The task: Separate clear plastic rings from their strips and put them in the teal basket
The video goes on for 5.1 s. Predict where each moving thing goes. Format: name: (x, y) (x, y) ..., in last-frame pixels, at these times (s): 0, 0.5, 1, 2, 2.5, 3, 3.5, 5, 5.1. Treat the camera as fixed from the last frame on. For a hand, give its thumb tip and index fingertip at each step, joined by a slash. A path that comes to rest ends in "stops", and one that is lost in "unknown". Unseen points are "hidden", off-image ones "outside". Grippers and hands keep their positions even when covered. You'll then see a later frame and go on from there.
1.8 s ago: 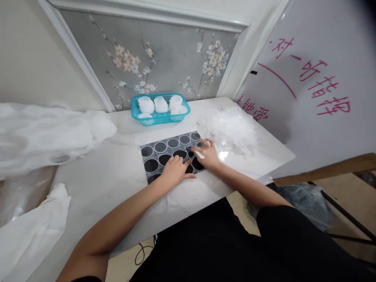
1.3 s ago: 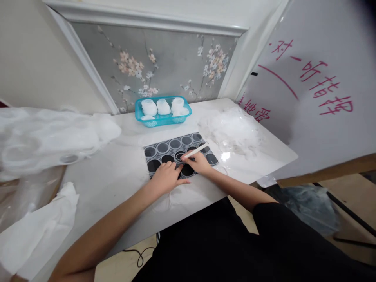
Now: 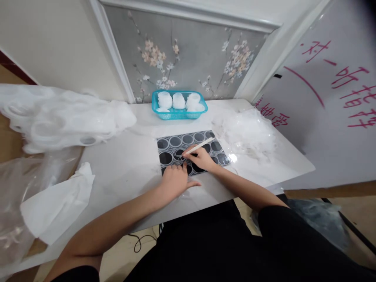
white craft knife: (198, 146) (201, 148) (216, 138) (215, 137) (213, 138) (212, 140) (209, 140) (201, 147) (200, 148)
bunch of clear plastic rings: hidden hidden (202, 145) (201, 144) (202, 142) (192, 144) (195, 145) (194, 149) (193, 151)
left hand: (200, 185)/(185, 164) (200, 183)/(182, 167) (178, 158)/(180, 160) (182, 161)/(181, 163) (179, 163)/(179, 163) (177, 161)/(178, 162) (180, 156)/(180, 153) (178, 158)/(180, 161) (178, 158)/(180, 161)
right hand: (185, 154)/(183, 156) (186, 153)/(185, 154) (201, 135)/(200, 137) (206, 136)/(205, 136) (208, 135)/(208, 136) (197, 145)/(195, 146) (199, 139)/(197, 140) (188, 161)/(186, 163) (188, 162)/(186, 164)

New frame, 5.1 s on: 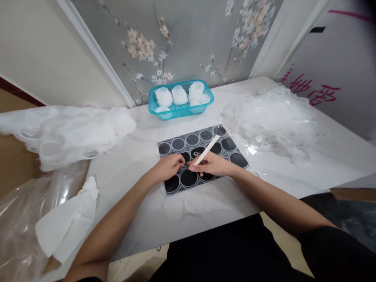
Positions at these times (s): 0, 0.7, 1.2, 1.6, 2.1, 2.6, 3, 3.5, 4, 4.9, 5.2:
white craft knife: (206, 151) (205, 152) (205, 152) (205, 153) (204, 154) (182, 152) (186, 159) (224, 117) (200, 151) (230, 122) (249, 93)
clear plastic sheet of die-cut rings: (199, 167) (199, 167) (199, 167) (199, 168) (199, 172) (198, 171) (197, 170) (194, 172) (202, 167) (202, 179) (202, 179)
bunch of clear plastic rings: (197, 155) (196, 156) (197, 157) (197, 156) hidden hidden hidden hidden hidden (212, 139) (202, 125)
left hand: (181, 164)/(184, 167) (182, 164)/(184, 167) (181, 163)/(181, 166) (182, 164)/(183, 167) (163, 164)/(165, 164) (172, 191)/(171, 177) (171, 190)/(171, 179) (168, 183)/(170, 177) (187, 182)/(182, 172) (191, 163)/(188, 155) (214, 131)/(199, 149)
right hand: (190, 170)/(190, 171) (190, 171)/(189, 172) (191, 172)/(193, 174) (191, 172)/(192, 174) (187, 172)/(186, 172) (167, 169)/(169, 170) (169, 174)/(168, 175) (202, 113)/(203, 116) (183, 165)/(183, 167) (221, 121)/(216, 123) (221, 93)/(201, 103)

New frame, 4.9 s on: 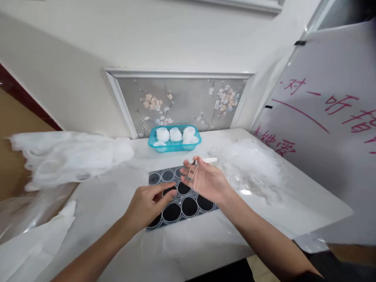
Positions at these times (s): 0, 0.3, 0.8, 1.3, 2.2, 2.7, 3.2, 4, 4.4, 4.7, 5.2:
white craft knife: (204, 161) (201, 148) (189, 155) (185, 160) (179, 170) stops
bunch of clear plastic rings: (190, 172) (181, 161) (166, 156) (157, 149) (180, 165) (176, 162) (186, 167) (185, 172) (185, 171) (189, 173) (169, 174)
left hand: (175, 191)/(175, 184) (190, 166)/(181, 178) (161, 154)/(160, 158) (154, 149)/(151, 157) (178, 182)/(164, 196) (167, 189)/(174, 192) (168, 191)/(170, 200) (167, 198)/(177, 208) (167, 197)/(182, 200) (174, 194)/(186, 192) (156, 167)/(170, 158)
right hand: (197, 159)/(194, 160) (186, 147)/(177, 150) (174, 149)/(171, 151) (168, 154)/(162, 154) (192, 144)/(181, 146) (183, 170)/(175, 142) (199, 162)/(191, 145) (196, 165)/(191, 149) (198, 159)/(191, 145) (204, 153)/(196, 148) (175, 198)/(176, 209)

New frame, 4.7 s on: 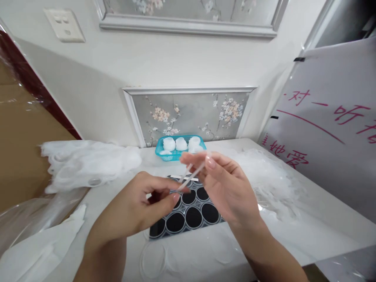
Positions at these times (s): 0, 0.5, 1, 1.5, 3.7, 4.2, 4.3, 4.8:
white craft knife: (184, 178) (184, 178) (184, 178) (184, 178) (248, 247) (284, 177) (306, 157) (297, 103)
clear plastic sheet of die-cut rings: (184, 213) (184, 213) (184, 213) (184, 213) (191, 211) (188, 179) (192, 162) (191, 183)
bunch of clear plastic rings: (191, 177) (173, 178) (168, 182) (175, 152) hidden hidden hidden hidden
left hand: (178, 197)/(189, 197) (162, 170)/(174, 163) (167, 174)/(185, 184) (171, 198)/(171, 172) (147, 278)/(157, 245) (124, 208)/(119, 206) (111, 176)/(103, 175) (110, 146)/(105, 138)
right hand: (205, 159)/(197, 154) (178, 199)/(179, 211) (187, 177)/(174, 184) (173, 145)/(168, 144) (252, 260)/(248, 249) (269, 178)/(268, 185) (285, 151)/(287, 162) (285, 103)/(280, 114)

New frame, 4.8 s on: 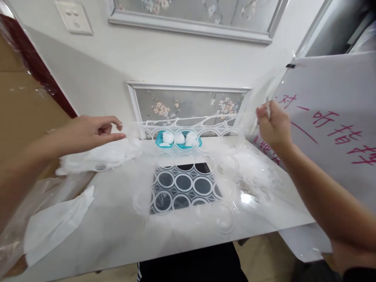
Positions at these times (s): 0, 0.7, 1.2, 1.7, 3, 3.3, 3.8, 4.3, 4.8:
white craft knife: (268, 108) (207, 147) (207, 167) (204, 154) (167, 167) (163, 168) (164, 170) (176, 152) (178, 168)
clear plastic sheet of die-cut rings: (187, 168) (183, 181) (184, 182) (184, 181) (183, 178) stops
left hand: (123, 133)/(116, 127) (154, 161)/(155, 158) (156, 173)/(153, 174) (152, 167)/(153, 168) (158, 194)/(155, 185) (159, 195)/(157, 187) (159, 195)/(160, 187) (159, 195)/(160, 187) (166, 201)/(167, 187)
right hand: (262, 107)/(259, 115) (208, 150)/(210, 150) (207, 170)/(211, 169) (211, 158)/(212, 157) (162, 161)/(157, 173) (155, 173)/(159, 177) (156, 175)/(159, 180) (170, 155)/(166, 157) (169, 175)/(169, 178)

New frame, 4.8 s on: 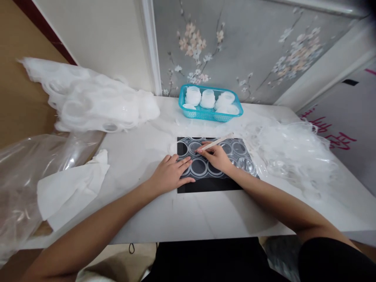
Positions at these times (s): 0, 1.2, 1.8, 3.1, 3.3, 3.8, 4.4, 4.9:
white craft knife: (214, 143) (227, 144) hidden (278, 132) (260, 148) (262, 149) (261, 149) (257, 150)
clear plastic sheet of die-cut rings: (210, 153) (214, 154) (214, 151) (217, 149) (216, 146) stops
left hand: (194, 180)/(193, 162) (195, 176)/(193, 161) (190, 173)/(190, 162) (232, 173)/(223, 162) (241, 168)/(232, 160) (242, 171)/(237, 160) stops
right hand: (198, 149)/(196, 152) (215, 148)/(212, 151) unknown

